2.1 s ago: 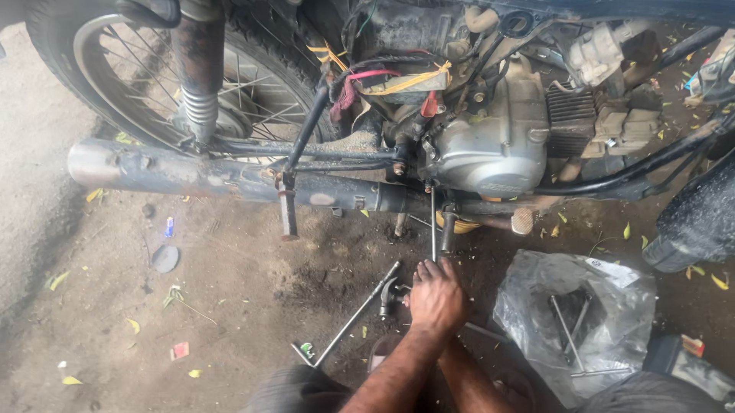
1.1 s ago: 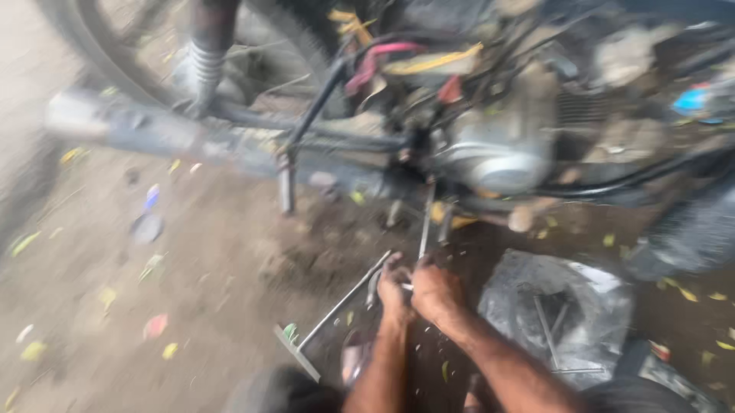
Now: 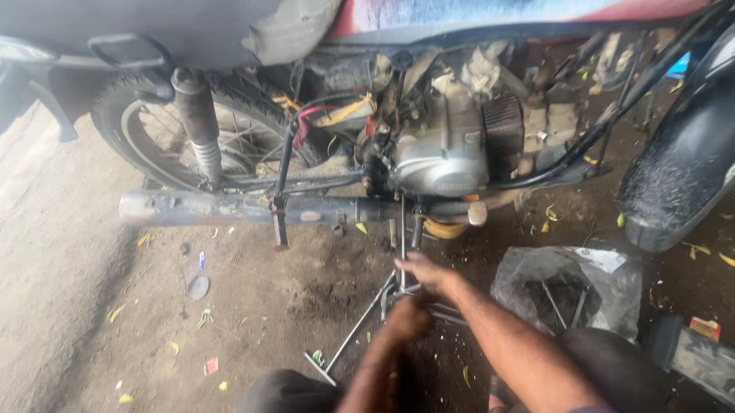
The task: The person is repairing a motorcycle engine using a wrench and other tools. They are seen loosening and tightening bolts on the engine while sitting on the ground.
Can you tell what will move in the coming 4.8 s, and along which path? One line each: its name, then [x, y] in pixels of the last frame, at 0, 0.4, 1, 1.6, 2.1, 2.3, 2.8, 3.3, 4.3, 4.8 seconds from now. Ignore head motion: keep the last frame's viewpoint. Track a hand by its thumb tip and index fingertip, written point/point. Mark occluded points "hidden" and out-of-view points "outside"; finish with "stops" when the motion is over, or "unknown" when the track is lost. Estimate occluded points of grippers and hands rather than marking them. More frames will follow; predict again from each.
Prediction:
steel T-handle socket wrench: [403, 252] [450, 280] [428, 237] [423, 243] [424, 240] [424, 242] [422, 243] [421, 246] [422, 240] [424, 238]
left hand: [424, 318]/[432, 314] [350, 263]/[354, 247] [362, 259]/[361, 248] [420, 285]/[406, 284] [414, 292]/[402, 286] [412, 291]/[403, 285] [416, 293]/[408, 293] [421, 296]/[411, 287] [427, 290]/[412, 287] [423, 287]/[410, 283]
right hand: [400, 266]/[402, 266] [450, 313]/[450, 305] [430, 249]/[424, 244] [431, 263]/[432, 255] [427, 256]/[428, 251] [428, 257]/[430, 249] [426, 263]/[422, 259] [424, 257]/[418, 258] [431, 245]/[426, 245] [432, 254]/[429, 241]

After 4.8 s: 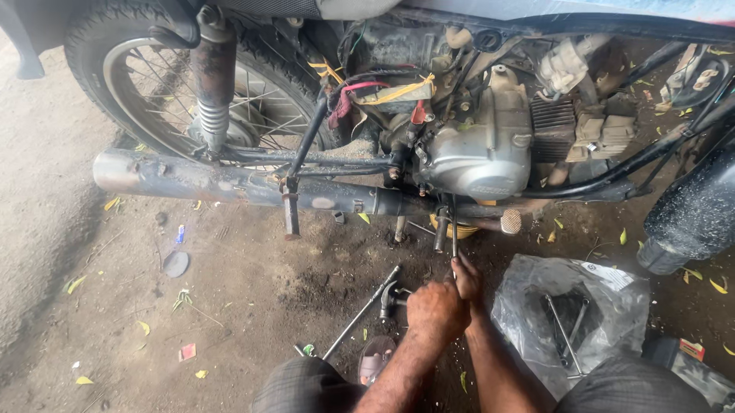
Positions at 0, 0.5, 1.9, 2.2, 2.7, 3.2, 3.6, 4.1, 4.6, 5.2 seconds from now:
steel T-handle socket wrench: [455, 243] [459, 243] [471, 246] [467, 244] [476, 246] [477, 245] [467, 267] [486, 247] [483, 248] [477, 294]
left hand: [461, 300]/[443, 293] [459, 293]/[442, 292] [462, 293]/[439, 286] [464, 291]/[441, 285] [459, 289]/[438, 283] [462, 287]/[439, 282] [461, 287]/[437, 283] [463, 285]/[441, 277] [475, 293]/[449, 288] [482, 280]/[459, 278]
right hand: [455, 259]/[451, 246] [460, 252]/[457, 239] [473, 260]/[471, 248] [468, 261]/[467, 248] [475, 253]/[477, 242] [478, 250]/[473, 244] [473, 273]/[467, 261] [484, 260]/[480, 249] [478, 252]/[479, 249] [467, 307]/[466, 296]

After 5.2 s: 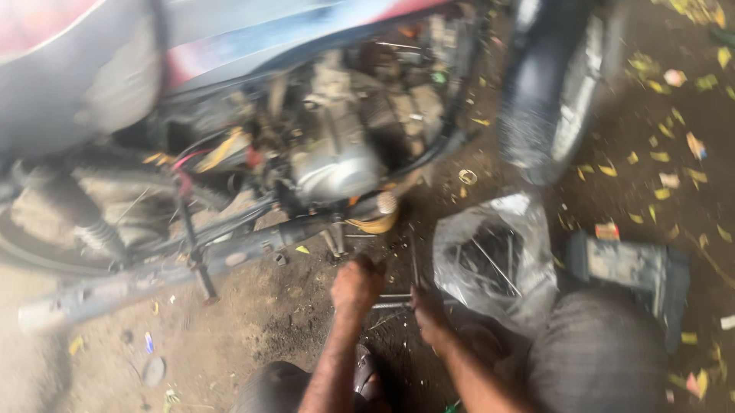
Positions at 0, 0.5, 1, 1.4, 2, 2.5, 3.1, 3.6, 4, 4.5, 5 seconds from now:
steel T-handle socket wrench: [416, 270] [386, 231] [379, 271] [377, 247] [383, 236] [376, 241] [371, 254] [393, 250] [404, 238] [413, 237] [410, 246]
left hand: [385, 263]/[370, 270] [381, 322]/[370, 332] [375, 337]/[368, 339] [364, 339]/[358, 339] [360, 344]/[355, 348] [358, 345]/[354, 350] [360, 337]/[359, 346] [379, 272]/[358, 274] [406, 270]/[411, 268] [419, 278]/[428, 277] [421, 291]/[424, 291]
right hand: [410, 286]/[410, 275] [391, 254]/[386, 242] [381, 284]/[377, 284] [382, 267]/[376, 263] [386, 257]/[380, 249] [380, 256]/[376, 246] [373, 256]/[368, 252] [390, 244]/[379, 238] [404, 243]/[396, 237] [416, 249]/[410, 242] [409, 248]/[405, 253]

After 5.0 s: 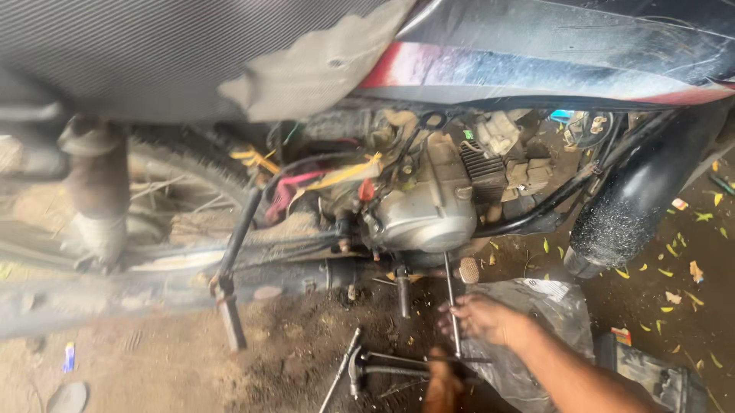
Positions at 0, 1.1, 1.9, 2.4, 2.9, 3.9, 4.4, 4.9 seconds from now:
left hand: [435, 349]/[439, 350] [359, 316]/[360, 310] [329, 304]/[329, 297] [324, 300]/[327, 295] [321, 299]/[323, 292] stops
right hand: [452, 307]/[444, 310] [441, 301]/[433, 302] [434, 306]/[435, 309] [438, 308]/[436, 309] [438, 309]/[440, 310] [444, 305]/[444, 307] [443, 305]/[445, 307] [451, 305]/[442, 287]

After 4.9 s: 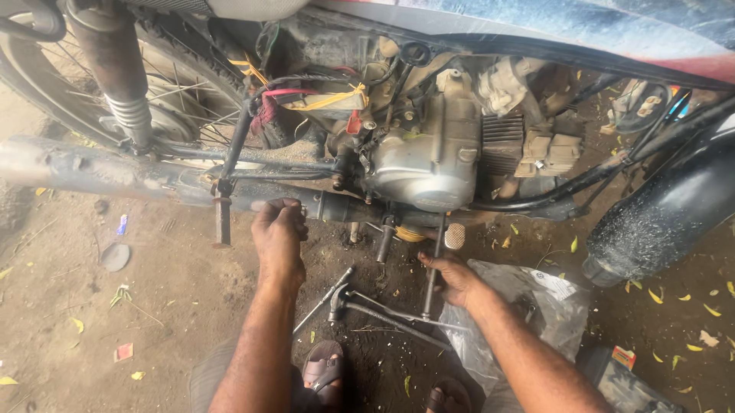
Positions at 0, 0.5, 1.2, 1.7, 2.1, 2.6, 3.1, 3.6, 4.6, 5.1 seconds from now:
steel T-handle socket wrench: [434, 267] [434, 267] [413, 260] [415, 244] [413, 253] [407, 253] [405, 254] [408, 254] stops
left hand: [293, 207]/[294, 204] [290, 207]/[293, 204] [289, 210]/[291, 207] [331, 226]/[332, 222] [344, 234]/[338, 229] [338, 232]/[331, 225] [339, 231]/[331, 226] [339, 231]/[331, 225] [403, 307]/[394, 287] [405, 305]/[398, 278]
right hand: [425, 258]/[424, 242] [423, 256]/[422, 249] [408, 260]/[406, 267] [406, 236]/[404, 238] [409, 253]/[406, 245] [402, 251]/[398, 248] [401, 253]/[396, 251] [402, 251]/[400, 250] [412, 308]/[414, 315] [413, 308]/[419, 312]

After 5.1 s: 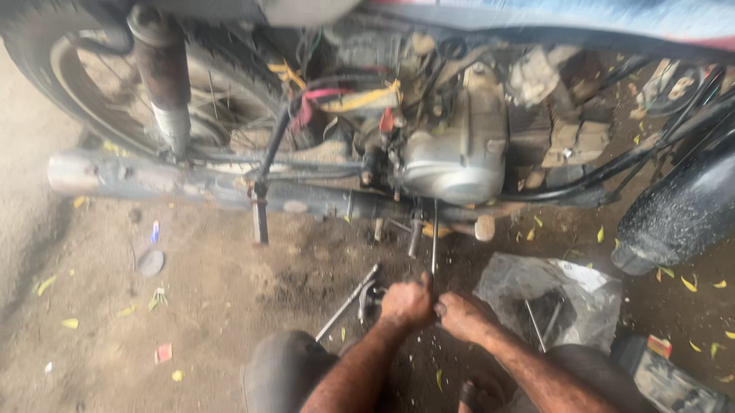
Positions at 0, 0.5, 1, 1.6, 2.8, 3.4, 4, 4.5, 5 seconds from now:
left hand: [428, 304]/[420, 278] [436, 294]/[454, 300] [341, 271]/[351, 298] [323, 226]/[324, 227] [313, 220]/[311, 223] stops
right hand: [436, 307]/[442, 311] [433, 271]/[433, 276] [420, 267]/[420, 270] stops

